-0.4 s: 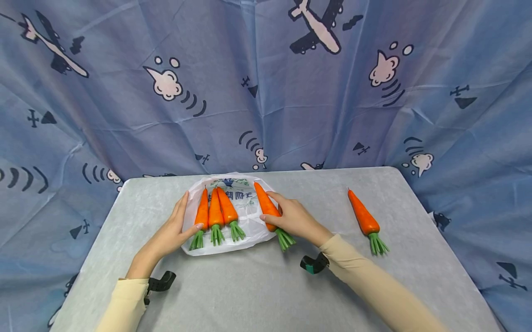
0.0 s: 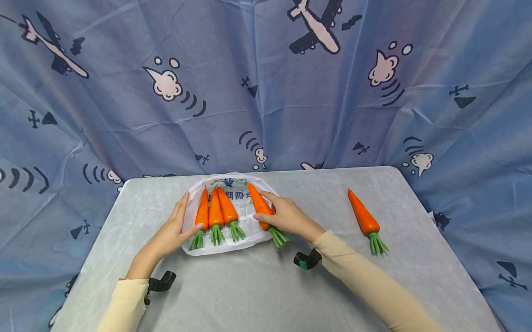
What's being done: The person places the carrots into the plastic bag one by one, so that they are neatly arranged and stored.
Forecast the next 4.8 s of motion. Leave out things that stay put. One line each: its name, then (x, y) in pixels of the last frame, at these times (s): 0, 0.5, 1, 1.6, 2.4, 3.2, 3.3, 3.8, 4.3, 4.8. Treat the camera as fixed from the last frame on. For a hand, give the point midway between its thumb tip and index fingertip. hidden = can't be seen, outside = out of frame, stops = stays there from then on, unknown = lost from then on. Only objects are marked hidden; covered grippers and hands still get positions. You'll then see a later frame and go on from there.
orange toy carrot: (262, 209) (254, 206) (250, 205) (246, 203) (243, 199) (240, 202) stops
right hand: (265, 204) (258, 201) (254, 199) (250, 196) (247, 193) (245, 198) stops

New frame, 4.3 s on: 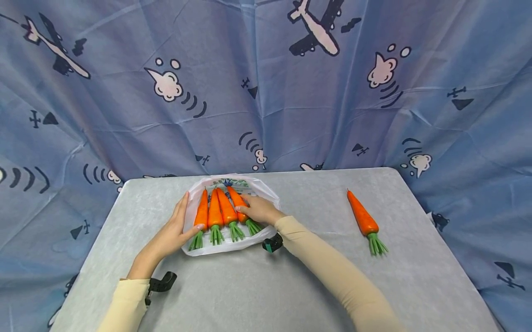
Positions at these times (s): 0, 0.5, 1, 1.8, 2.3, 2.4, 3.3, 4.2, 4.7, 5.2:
right hand: (247, 200) (247, 201) (249, 201) (254, 196) (261, 191) (263, 190) (283, 191) (313, 192) (332, 190) (352, 192)

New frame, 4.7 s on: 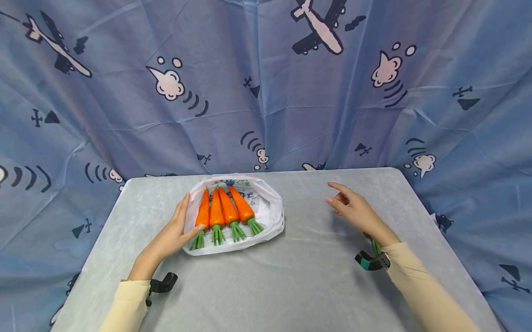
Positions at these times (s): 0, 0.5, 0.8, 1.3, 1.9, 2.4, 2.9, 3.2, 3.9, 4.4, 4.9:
orange toy carrot: (366, 217) (366, 217) (366, 217) (366, 217) (366, 217) (366, 217) (366, 216) (365, 216) (361, 216) (353, 216) (340, 212)
right hand: (335, 190) (355, 193) (364, 194) (372, 200) (374, 209) (373, 215) (372, 216) (372, 216) (368, 215) (361, 214) (349, 212)

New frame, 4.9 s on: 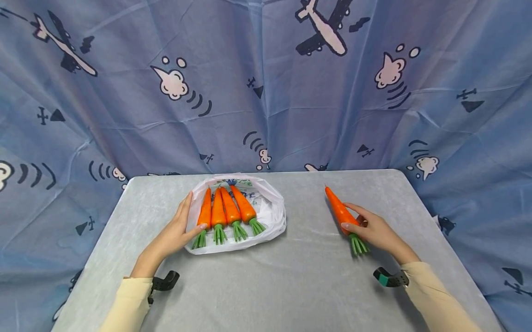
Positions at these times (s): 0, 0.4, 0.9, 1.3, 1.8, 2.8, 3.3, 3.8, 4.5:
orange toy carrot: (343, 213) (335, 212) (323, 211) (313, 210) (302, 212) (283, 210) (274, 206) (266, 203) (255, 203)
right hand: (351, 213) (343, 212) (331, 212) (321, 212) (309, 214) (291, 213) (282, 208) (273, 204) (261, 202)

